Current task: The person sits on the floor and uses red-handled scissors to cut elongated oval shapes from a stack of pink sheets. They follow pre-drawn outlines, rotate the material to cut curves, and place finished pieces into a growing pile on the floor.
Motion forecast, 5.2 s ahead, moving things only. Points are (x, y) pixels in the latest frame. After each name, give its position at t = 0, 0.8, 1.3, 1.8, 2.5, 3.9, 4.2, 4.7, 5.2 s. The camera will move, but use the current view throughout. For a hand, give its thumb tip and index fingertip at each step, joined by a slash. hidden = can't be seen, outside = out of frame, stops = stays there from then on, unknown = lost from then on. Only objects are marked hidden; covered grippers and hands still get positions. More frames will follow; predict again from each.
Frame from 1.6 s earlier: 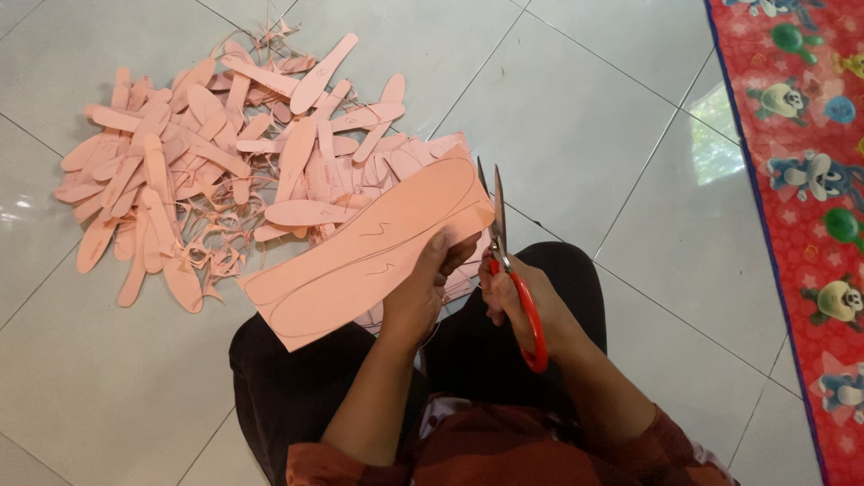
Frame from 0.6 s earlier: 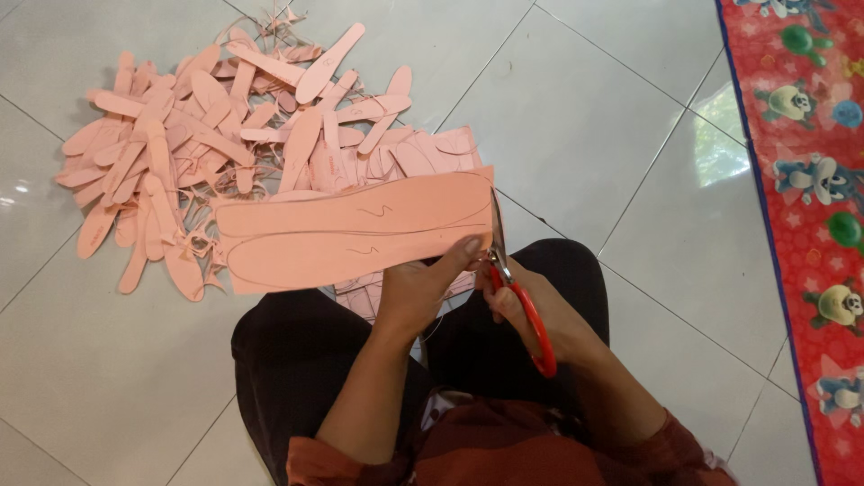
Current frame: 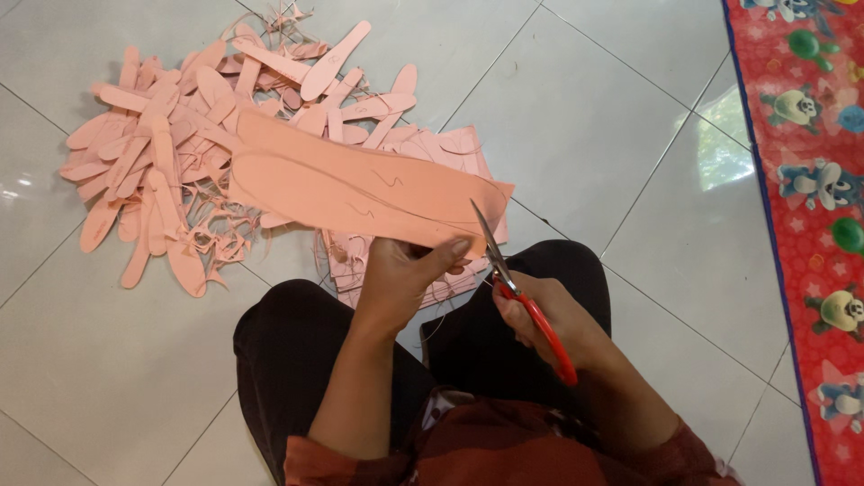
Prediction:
pink sheet with drawn outlines: (367, 186) (401, 129) (407, 129) (419, 125) (427, 133) (453, 145) (453, 147) (444, 160) (446, 160)
left hand: (463, 239)/(459, 229) (468, 232)/(442, 191) (462, 234)/(432, 183) (455, 218)/(424, 169) (451, 216)/(435, 179) (463, 222)/(470, 206) (463, 223)/(464, 198) (445, 213)/(424, 169) (447, 215)/(427, 173)
right hand: (504, 302)/(508, 316) (502, 306)/(499, 312) (498, 302)/(514, 320) (496, 293)/(511, 321) (484, 279)/(508, 309) (487, 277)/(503, 307) (487, 276)/(506, 310) (494, 299)/(495, 312) (486, 289)/(498, 305)

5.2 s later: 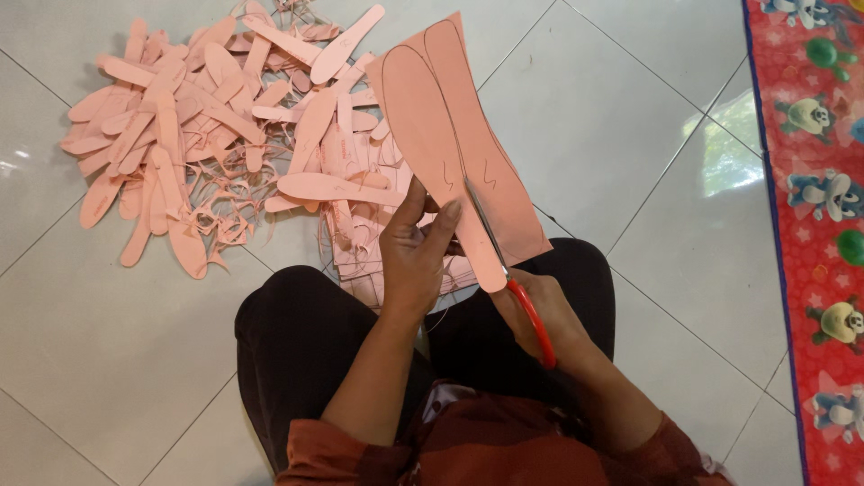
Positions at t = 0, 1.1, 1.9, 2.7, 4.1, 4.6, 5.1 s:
red-handled scissors: (510, 278) (528, 297) (530, 311) (537, 308) (523, 261) (520, 264) (512, 265)
pink sheet with drawn outlines: (456, 151) (481, 174) (484, 175) (494, 188) (516, 195) (520, 196) (508, 202)
pink elongated oval cutout: hidden hidden hidden hidden (498, 265) (496, 264) (479, 267)
left hand: (455, 207)/(436, 164) (471, 217)/(471, 190) (470, 217)/(470, 190) (472, 216)/(471, 190) (479, 222)/(480, 193) (479, 221)/(480, 194) (457, 210)/(455, 183)
right hand: (490, 285)/(500, 301) (499, 295)/(489, 290) (505, 298)/(496, 284) (496, 287)/(497, 294) (508, 289)/(503, 289) (492, 283)/(488, 272) (503, 279)/(503, 284)

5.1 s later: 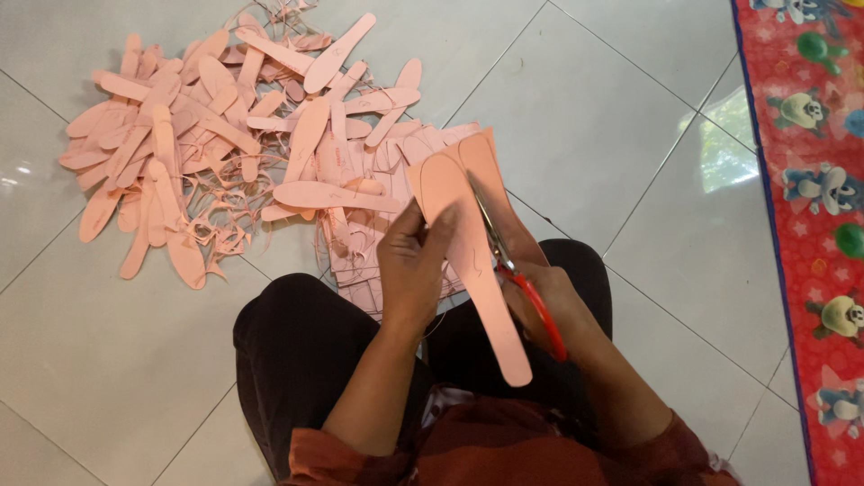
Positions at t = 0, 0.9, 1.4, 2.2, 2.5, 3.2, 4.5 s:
red-handled scissors: (509, 267) (515, 263) (517, 266) (522, 260) (524, 260) (526, 274) (507, 255)
pink sheet with drawn outlines: (502, 205) (512, 207) (513, 211) (521, 215) (528, 220) (520, 245) hidden
pink elongated oval cutout: (475, 270) (479, 298) (466, 303) (456, 307) (453, 314) (426, 313) (383, 236)
left hand: (451, 214)/(449, 187) (464, 223)/(466, 201) (465, 229)/(461, 198) (467, 232)/(467, 204) (475, 242)/(479, 210) (461, 252)/(465, 220) (458, 215)/(470, 210)
right hand: (500, 282)/(501, 287) (499, 271)/(503, 287) (505, 278)/(504, 294) (506, 272)/(507, 287) (512, 268)/(493, 263) (515, 276)/(524, 301) (503, 256)/(487, 282)

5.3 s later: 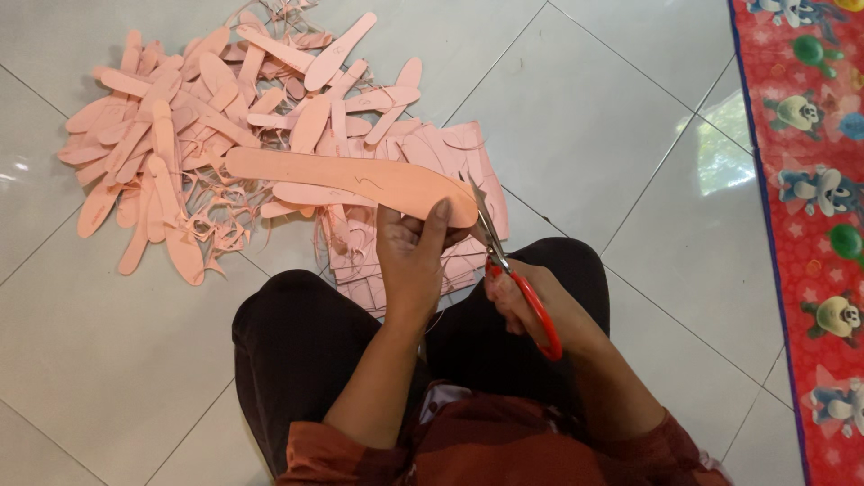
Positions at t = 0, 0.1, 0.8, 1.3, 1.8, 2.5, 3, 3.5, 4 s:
red-handled scissors: (501, 263) (502, 265) (505, 264) (504, 266) (506, 263) (506, 266) (506, 262) (513, 208) (473, 221)
pink elongated oval cutout: (359, 180) (358, 179) (373, 166) (370, 155) (400, 155) (398, 151) (416, 154) (398, 148) (409, 155)
left hand: (442, 204)/(431, 190) (446, 204)/(434, 190) (458, 212)/(443, 198) (450, 210)/(439, 196) (465, 217)/(453, 201) (458, 216)/(448, 198) (470, 227)/(462, 206) (427, 204)/(421, 174) (437, 214)/(423, 177)
right hand: (498, 275)/(493, 298) (503, 274)/(478, 284) (501, 269)/(499, 299) (499, 270)/(512, 303) (499, 271)/(495, 295) (497, 270)/(515, 305) (495, 262)/(505, 297) (497, 208)/(501, 244) (462, 229)/(481, 209)

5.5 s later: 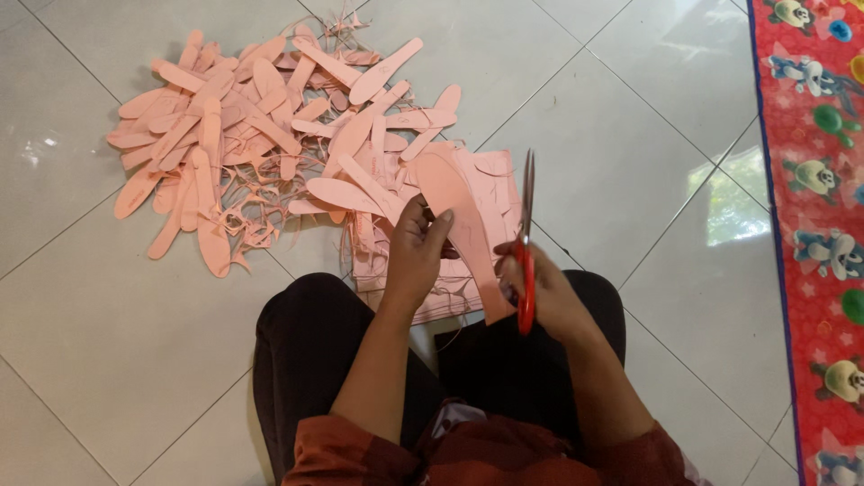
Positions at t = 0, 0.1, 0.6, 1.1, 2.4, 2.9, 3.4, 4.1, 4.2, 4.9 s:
red-handled scissors: (524, 246) (518, 261) (551, 258) (515, 280) (524, 284) (534, 278) (536, 283) (541, 281) (541, 282) (541, 253)
pink sheet with drawn outlines: (466, 229) (471, 234) (467, 261) (482, 279) (481, 283) (487, 299) (486, 300) (474, 311) (472, 312) (451, 247)
left hand: (449, 212)/(454, 204) (455, 210)/(460, 209) (457, 216)/(462, 196) (477, 235)/(476, 201) (479, 238)/(477, 200) (495, 256)/(500, 218) (494, 259)/(498, 218) (493, 272)/(499, 232) (492, 273)/(497, 233) (508, 273)/(501, 216)
right hand: (506, 259)/(496, 253) (507, 271)/(493, 260) (547, 263)/(523, 266) (506, 290)/(499, 304) (512, 291)/(519, 319) (519, 287)/(508, 279) (527, 287)/(524, 315) (535, 289)/(517, 297) (533, 289)/(523, 306) (543, 259)/(513, 290)

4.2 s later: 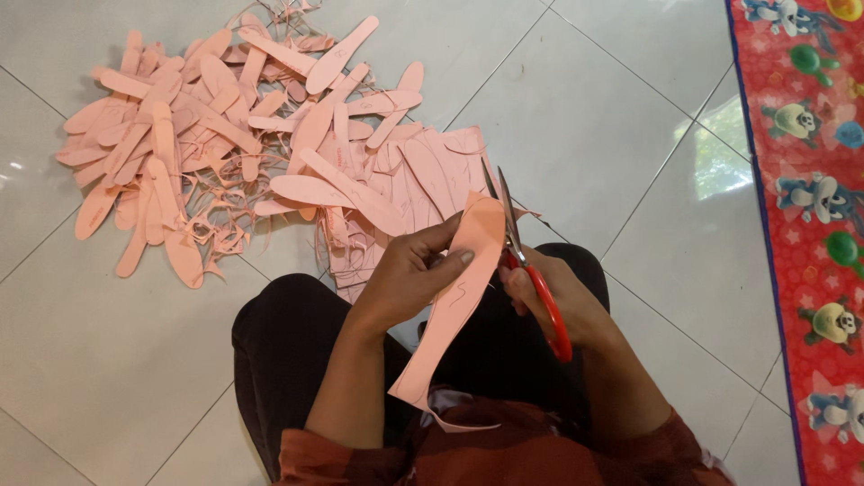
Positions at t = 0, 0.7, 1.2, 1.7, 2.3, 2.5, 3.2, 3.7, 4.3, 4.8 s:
red-handled scissors: (520, 259) (517, 230) (519, 238) (516, 244) (494, 266) (492, 268) (501, 271) stops
pink sheet with drawn outlines: (454, 297) (425, 233) (422, 245) (414, 238) (370, 215) (362, 213) (368, 202) (364, 184) (395, 156) (395, 150)
left hand: (469, 256)/(472, 214) (486, 254)/(473, 197) (464, 227)/(481, 226) (452, 224)/(459, 216) (446, 216)/(425, 187) (454, 214)/(455, 209) (467, 224)/(469, 224) (458, 234)/(458, 235) (467, 230)/(445, 201) (460, 228)/(438, 201)
right hand: (511, 268)/(505, 285) (519, 236)/(494, 270) (517, 250)/(481, 247) (520, 251)/(488, 261) (484, 279)/(486, 301) (486, 280)/(474, 291) (497, 281)/(486, 297) (495, 294)/(505, 315) (493, 290)/(486, 296) (490, 290)/(496, 308)

